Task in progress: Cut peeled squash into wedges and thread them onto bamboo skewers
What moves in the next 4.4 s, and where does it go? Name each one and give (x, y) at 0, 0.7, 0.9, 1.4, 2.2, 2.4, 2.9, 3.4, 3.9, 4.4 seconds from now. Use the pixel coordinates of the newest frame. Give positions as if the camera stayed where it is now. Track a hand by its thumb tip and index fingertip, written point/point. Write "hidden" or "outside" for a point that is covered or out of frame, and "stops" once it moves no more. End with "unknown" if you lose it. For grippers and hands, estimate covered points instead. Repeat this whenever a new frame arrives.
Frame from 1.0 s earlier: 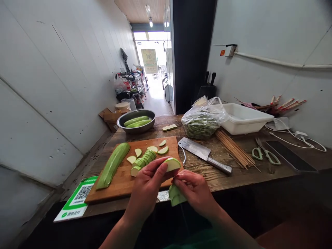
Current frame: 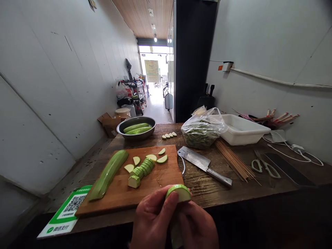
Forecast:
bamboo skewer with squash slices: (176, 234) (178, 237) (179, 235) (179, 231) (177, 206) (179, 205) (178, 197) (190, 180) (193, 181) (193, 183)
large half-moon squash slice: (180, 193) (182, 194) (183, 193) (183, 191) (168, 176) (171, 179) (174, 177) (187, 167) stops
pale half-moon squash slice: (162, 159) (162, 159) (162, 159) (162, 159) (162, 159) (162, 159) (162, 159) (167, 157) (166, 167) (166, 167)
left hand: (179, 195)/(183, 191) (183, 197)/(187, 195) (185, 194)/(188, 194) (184, 194)/(188, 197) (167, 176)/(168, 178) (171, 179)/(174, 180) (175, 177)/(178, 181) (166, 164)/(168, 157) (167, 162)/(168, 160) (166, 154)/(165, 150)
right hand: (179, 212)/(169, 215) (180, 211)/(173, 218) (181, 207)/(173, 217) (181, 204)/(172, 206) (181, 221)/(177, 231) (184, 220)/(181, 234) (182, 213)/(179, 225) (193, 193)/(191, 202) (196, 193)/(193, 201) (196, 194)/(192, 204)

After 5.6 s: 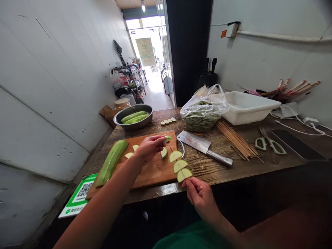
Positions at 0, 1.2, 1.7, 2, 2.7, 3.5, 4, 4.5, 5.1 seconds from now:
bamboo skewer with squash slices: (182, 170) (181, 172) (181, 173) (181, 174) (180, 174) (181, 174) (182, 175) (180, 175) (178, 186)
large half-moon squash slice: (175, 156) (174, 158) (174, 159) (174, 159) (173, 159) (174, 160) (174, 161) (174, 160) (170, 171)
small squash wedge: (168, 138) (168, 145) (168, 146) (168, 146) (167, 147) (168, 147) (169, 148) (170, 148) (166, 158)
left hand: (166, 139)/(168, 139) (167, 146)/(169, 143) (166, 147)/(169, 144) (166, 147)/(169, 145) (165, 148)/(168, 145) (168, 148)/(169, 146) (168, 150)/(169, 147) (168, 150)/(170, 148) (165, 156)/(167, 154)
right hand: (186, 181)/(184, 190) (184, 184)/(181, 190) (185, 184)/(182, 192) (184, 186)/(181, 192) (184, 185)/(182, 194) (184, 186)/(181, 193) (185, 187)/(181, 192) (184, 186)/(180, 192) (180, 201)/(177, 207)

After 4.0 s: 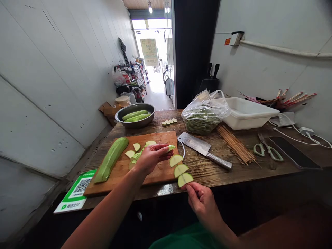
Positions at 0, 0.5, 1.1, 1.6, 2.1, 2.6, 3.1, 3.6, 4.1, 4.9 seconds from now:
bamboo skewer with squash slices: (183, 175) (181, 175) (178, 186) (177, 186) (176, 186) (176, 186) (176, 185) (178, 180) (179, 174) (174, 166)
large half-moon squash slice: (176, 160) (176, 160) (171, 170) (171, 170) (171, 170) (171, 170) (171, 169) (172, 164) (175, 159) (168, 153)
small squash wedge: (171, 147) (172, 148) (168, 158) (168, 158) (169, 159) (170, 159) (170, 160) (169, 157) (171, 152) (163, 147)
left hand: (171, 149)/(172, 147) (171, 150)/(172, 148) (167, 155)/(169, 153) (166, 156)/(168, 154) (168, 157)/(169, 156) (169, 157)/(170, 156) (171, 157)/(171, 157) (161, 153)/(171, 152) (175, 162)/(177, 157) (167, 155)/(169, 151)
right hand: (186, 187)/(182, 192) (185, 186)/(180, 192) (181, 201)/(177, 207) (179, 201)/(174, 207) (178, 202)/(172, 206) (178, 199)/(173, 206) (177, 200)/(172, 204) (181, 194)/(175, 198) (183, 187)/(179, 196) (185, 190)/(180, 191)

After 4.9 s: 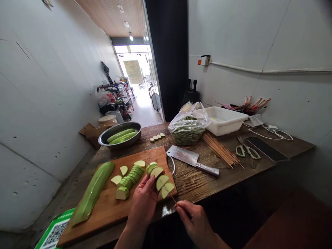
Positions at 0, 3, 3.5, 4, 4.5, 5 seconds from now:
thin bamboo skewer: hidden hidden hidden hidden (228, 147) (212, 166)
half-moon squash slice: (121, 194) (121, 194) (121, 194) (121, 194) (123, 198) (132, 194)
right hand: (178, 210)/(174, 212) (216, 152)/(219, 154) (226, 148)/(228, 149) unknown

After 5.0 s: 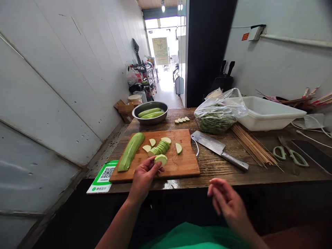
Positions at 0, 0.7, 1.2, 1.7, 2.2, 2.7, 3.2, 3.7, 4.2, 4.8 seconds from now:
thin bamboo skewer: (241, 156) (192, 188) (192, 192) (191, 190) (189, 185) (186, 182) (180, 181) (178, 180) stops
half-moon squash slice: (161, 160) (170, 159) (170, 159) (173, 161) (173, 161) (173, 159) (169, 158) stops
left hand: (162, 165)/(161, 159) (167, 159)/(168, 154) (168, 159)/(169, 156) (171, 159)/(172, 156) (171, 159)/(172, 156) (172, 160)/(173, 156) (162, 151)/(173, 150) (164, 153)/(172, 154) stops
right hand: (215, 189)/(211, 181) (206, 212)/(199, 195) (207, 215)/(198, 198) (198, 204)/(190, 186) (192, 192)/(183, 179) (189, 189)/(181, 177) (182, 187)/(177, 178) (180, 187)/(175, 177) (179, 184)/(173, 172) (177, 183)/(172, 172)

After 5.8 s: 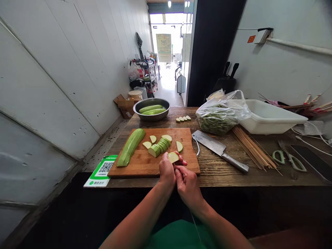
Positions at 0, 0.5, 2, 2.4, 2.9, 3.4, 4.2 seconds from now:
thin bamboo skewer: (185, 192) (193, 193) (191, 191) (195, 189) (185, 175) (184, 177) (193, 193)
half-moon squash slice: (173, 158) (179, 159) (178, 158) (185, 155) (182, 155) (182, 156) (185, 162)
left hand: (169, 153)/(176, 154) (153, 159)/(148, 151) (182, 152)/(183, 154) (187, 147)/(189, 150) (180, 146)/(182, 150) (181, 148)/(183, 152) (186, 153)/(188, 158)
right hand: (176, 170)/(170, 173) (184, 172)/(178, 170) (183, 173)/(177, 171) (188, 171)/(182, 163) (185, 178)/(179, 172) (184, 179)/(178, 171) (185, 173)/(180, 174)

